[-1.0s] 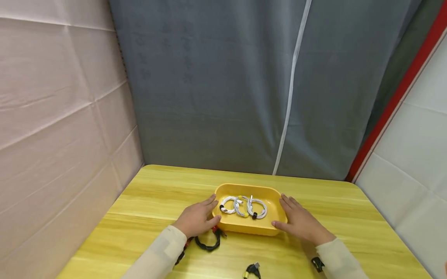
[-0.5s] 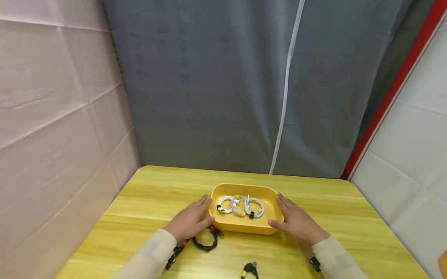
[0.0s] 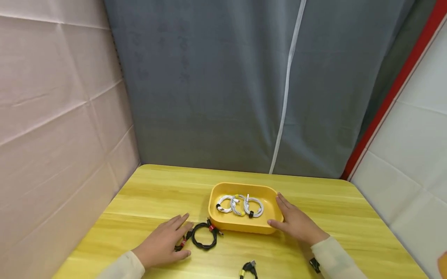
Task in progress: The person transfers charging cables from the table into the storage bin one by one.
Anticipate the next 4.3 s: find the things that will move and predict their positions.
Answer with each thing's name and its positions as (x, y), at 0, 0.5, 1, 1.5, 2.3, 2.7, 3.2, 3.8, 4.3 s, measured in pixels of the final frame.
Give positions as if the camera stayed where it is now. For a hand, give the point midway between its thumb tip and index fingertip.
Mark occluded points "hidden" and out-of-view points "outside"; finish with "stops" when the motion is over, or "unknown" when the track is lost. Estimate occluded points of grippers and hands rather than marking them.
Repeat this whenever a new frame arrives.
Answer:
small black coiled cable with pink tie: (181, 243) (181, 243) (181, 243) (177, 242) (176, 243) (174, 241) (178, 234) (196, 228) hidden
left hand: (191, 240) (179, 242) (179, 245) (177, 246) (176, 247) (174, 247) (176, 239) (193, 234) unknown

